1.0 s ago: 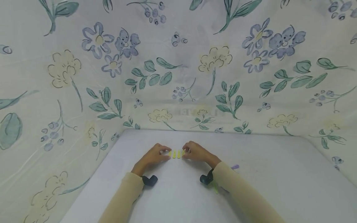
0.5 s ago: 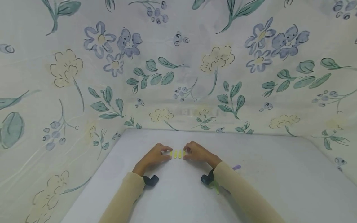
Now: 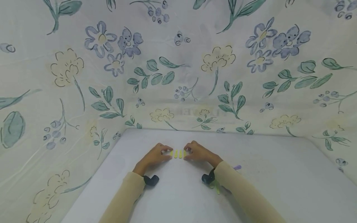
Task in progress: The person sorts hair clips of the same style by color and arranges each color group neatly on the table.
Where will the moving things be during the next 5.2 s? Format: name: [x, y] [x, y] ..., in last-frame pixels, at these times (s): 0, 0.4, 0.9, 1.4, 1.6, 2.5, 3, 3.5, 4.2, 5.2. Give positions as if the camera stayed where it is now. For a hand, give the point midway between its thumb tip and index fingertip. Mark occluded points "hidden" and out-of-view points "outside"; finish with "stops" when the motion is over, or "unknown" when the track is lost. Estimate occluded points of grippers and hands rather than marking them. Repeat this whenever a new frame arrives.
left hand: [168, 154] [168, 154] [169, 153] [169, 153] [168, 153] [168, 152] [168, 151] [172, 146] [198, 167] [208, 181]
right hand: [180, 154] [181, 154] [191, 148] [205, 150] [213, 151] [219, 148] [220, 148] [229, 155] [235, 171] [222, 181]

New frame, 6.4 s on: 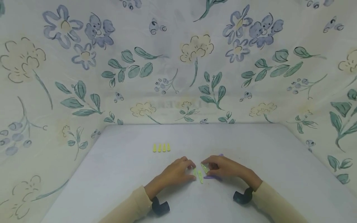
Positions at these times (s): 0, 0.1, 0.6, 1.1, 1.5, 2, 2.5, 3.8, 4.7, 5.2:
light green hair clip: [195, 172] [195, 172] [195, 172] [192, 171] [180, 162] [160, 157] [152, 158] stops
light green hair clip: [205, 168] [205, 169] [204, 169] [204, 169] [204, 169] [204, 169] [204, 170] [204, 170] [205, 163] [197, 159]
left hand: [192, 173] [192, 173] [191, 173] [189, 172] [176, 163] [157, 159] [149, 160] stops
right hand: [201, 170] [201, 170] [201, 170] [201, 171] [200, 172] [201, 172] [200, 172] [201, 171] [201, 166] [194, 161]

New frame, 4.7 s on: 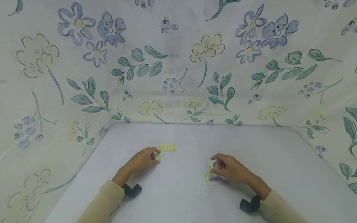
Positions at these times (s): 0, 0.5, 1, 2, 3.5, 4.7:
light green hair clip: [211, 165] [205, 160] [186, 154] [166, 156] stops
right hand: [207, 167] [201, 162] [181, 157] [162, 158] stops

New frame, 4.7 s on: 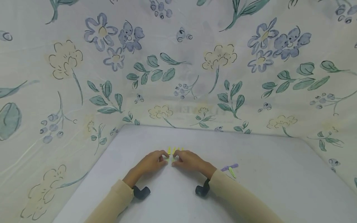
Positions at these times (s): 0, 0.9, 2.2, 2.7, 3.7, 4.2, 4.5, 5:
right hand: [169, 161] [188, 159] [229, 170] [231, 175] [229, 176] [230, 178] [230, 177] [230, 171]

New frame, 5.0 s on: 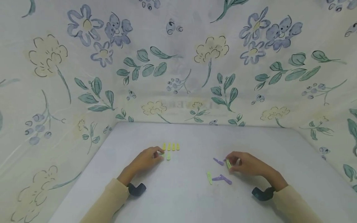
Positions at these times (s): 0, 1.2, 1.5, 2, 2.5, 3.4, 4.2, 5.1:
light green hair clip: [228, 164] [197, 153] [185, 151] [174, 150] [173, 154] stops
right hand: [224, 165] [192, 155] [180, 152] [169, 151] [169, 155] stops

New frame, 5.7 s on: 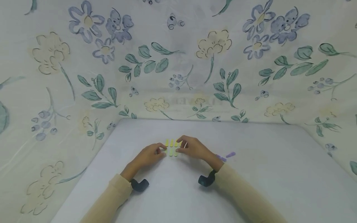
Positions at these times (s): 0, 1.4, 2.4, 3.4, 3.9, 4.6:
light green hair clip: hidden [213, 174] [208, 171] [209, 173] [208, 173] [206, 166]
right hand: [173, 148] [207, 169] [204, 173] [205, 175] [205, 174] [203, 168]

